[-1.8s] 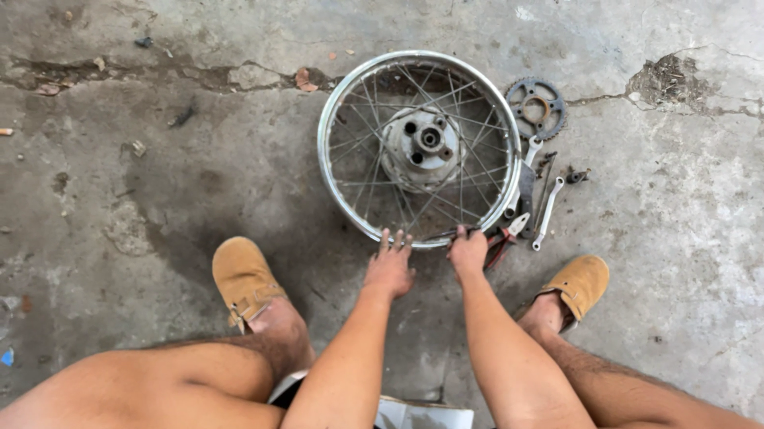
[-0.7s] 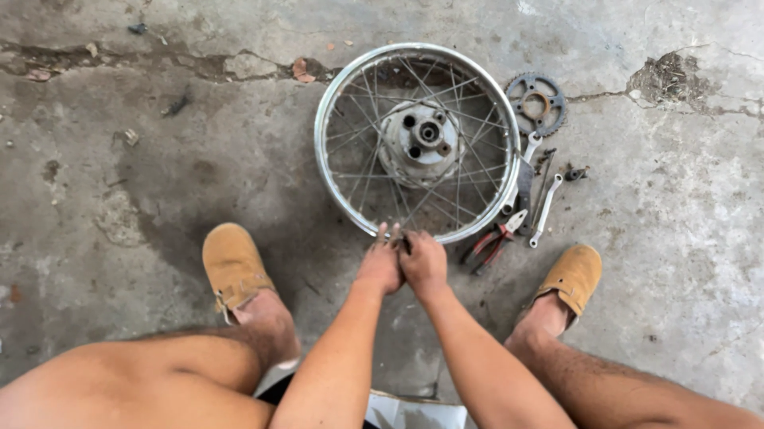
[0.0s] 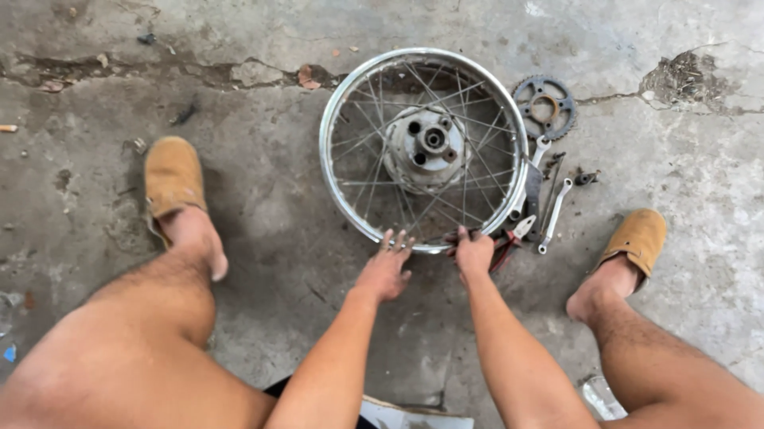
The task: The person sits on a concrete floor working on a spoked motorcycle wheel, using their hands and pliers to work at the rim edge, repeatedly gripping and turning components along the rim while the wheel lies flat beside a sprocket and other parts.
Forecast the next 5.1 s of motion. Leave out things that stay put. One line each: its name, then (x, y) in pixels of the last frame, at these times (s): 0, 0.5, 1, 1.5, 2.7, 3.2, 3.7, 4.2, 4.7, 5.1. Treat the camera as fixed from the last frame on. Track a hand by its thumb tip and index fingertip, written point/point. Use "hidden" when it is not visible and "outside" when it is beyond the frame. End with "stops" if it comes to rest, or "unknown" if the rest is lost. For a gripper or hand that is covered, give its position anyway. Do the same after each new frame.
dark metal pliers: (457, 237) (407, 252) (451, 240) (388, 247) (444, 237) (446, 237) (447, 231) (406, 250) (449, 236) (444, 238)
right hand: (462, 225)/(459, 234) (411, 265)/(411, 243) (461, 229)/(455, 234) (390, 256)/(389, 245) (445, 229)/(449, 237) (459, 227)/(454, 234) (456, 221)/(454, 228) (403, 259)/(408, 248) (460, 226)/(453, 235) (448, 228)/(449, 241)

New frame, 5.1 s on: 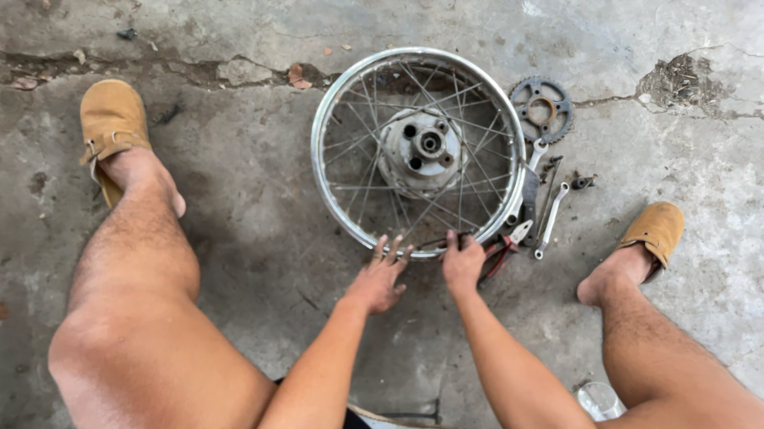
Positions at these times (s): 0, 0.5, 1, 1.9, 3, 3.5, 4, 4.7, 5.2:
dark metal pliers: (443, 243) (449, 238) (453, 241) (460, 237) (434, 243) (417, 261) (423, 252) (405, 266) (441, 254)
left hand: (403, 290)/(408, 250) (400, 289)/(407, 249) (387, 286)/(410, 250) (404, 294)/(408, 249) (403, 290)/(405, 247) (393, 288)/(400, 245) (384, 262)/(386, 256) (399, 266)/(403, 265) (393, 259)/(373, 224)
right hand: (447, 232)/(448, 246) (459, 227)/(457, 234) (464, 226)/(450, 239) (467, 228)/(462, 235) (442, 232)/(444, 246) (410, 267)/(422, 273) (413, 250)/(426, 264) (411, 281)/(409, 257) (431, 250)/(433, 245)

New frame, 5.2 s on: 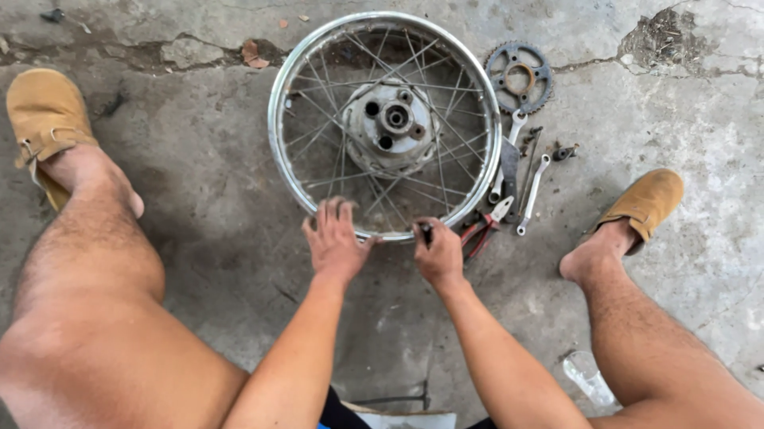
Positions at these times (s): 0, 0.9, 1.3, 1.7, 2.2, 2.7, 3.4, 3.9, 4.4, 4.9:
dark metal pliers: (425, 232) (436, 234) (445, 221) (445, 217) (431, 227) (443, 225) (454, 230) (446, 222) (402, 251) (441, 221)
left hand: (376, 240)/(352, 206) (385, 245)/(356, 209) (387, 242)/(357, 204) (400, 241)/(369, 208) (400, 245)/(371, 215) (401, 243)/(374, 216) (401, 246)/(374, 222) (401, 246)/(374, 220) (392, 247)/(372, 222) (399, 245)/(371, 219)
right hand: (415, 229)/(416, 224) (427, 228)/(429, 226) (451, 211)/(446, 214) (449, 208)/(448, 213) (417, 222)/(425, 223) (453, 215)/(449, 223) (455, 220)/(452, 227) (452, 210)/(449, 215) (395, 253)/(400, 245) (446, 208)/(443, 216)

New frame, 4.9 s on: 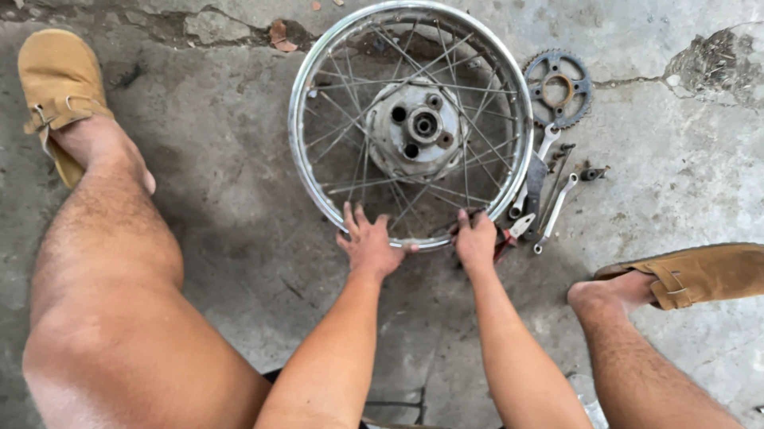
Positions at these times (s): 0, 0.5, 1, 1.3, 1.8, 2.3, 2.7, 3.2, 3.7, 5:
dark metal pliers: (457, 225) (424, 251) (460, 222) (461, 222) (455, 227) (479, 230) (465, 226) (465, 226) (429, 243) (461, 225)
right hand: (464, 213)/(459, 220) (420, 256)/(417, 240) (466, 209)/(457, 220) (469, 213)/(458, 221) (445, 220)/(446, 227) (486, 226)/(478, 230) (470, 217)/(465, 220) (470, 217)/(465, 223) (424, 242)/(422, 230) (468, 211)/(459, 224)

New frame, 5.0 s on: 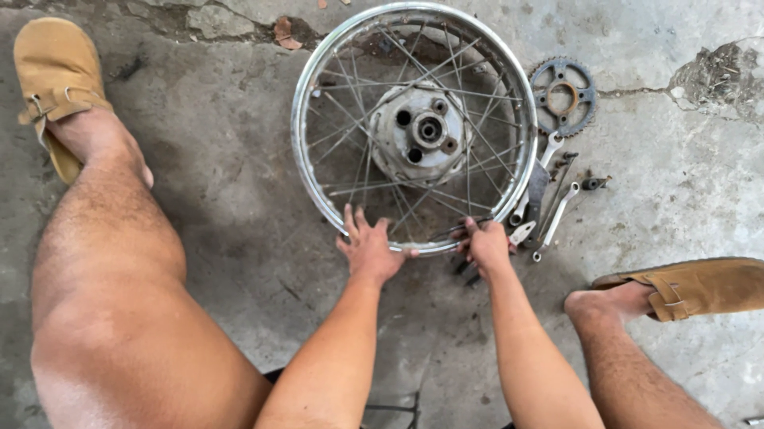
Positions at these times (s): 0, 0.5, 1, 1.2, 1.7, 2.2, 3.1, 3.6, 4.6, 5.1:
dark metal pliers: (463, 229) (461, 228) (455, 242) (412, 264) (466, 231) (459, 226) (462, 234) (456, 220) (455, 257) (408, 264)
right hand: (470, 215)/(461, 227) (467, 218)/(464, 226) (451, 236)/(448, 238) (407, 275)/(409, 256) (473, 226)/(461, 228) (455, 222)/(452, 226) (476, 228)/(465, 229) (458, 210)/(456, 219) (457, 250)/(448, 253) (409, 277)/(410, 254)

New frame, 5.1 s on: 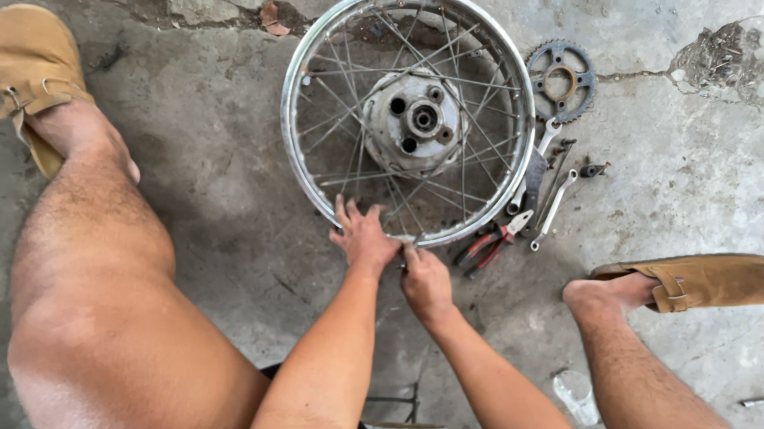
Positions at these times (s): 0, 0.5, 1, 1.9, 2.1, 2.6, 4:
dark metal pliers: (405, 253) (457, 224) (459, 221) (439, 247) (464, 223) (454, 223) (455, 224)
right hand: (406, 266)/(407, 243) (465, 218)/(452, 221) (470, 212)/(459, 214) (432, 244)/(423, 237) (474, 219)/(460, 219) (465, 212)/(454, 217) (460, 209)/(447, 225)

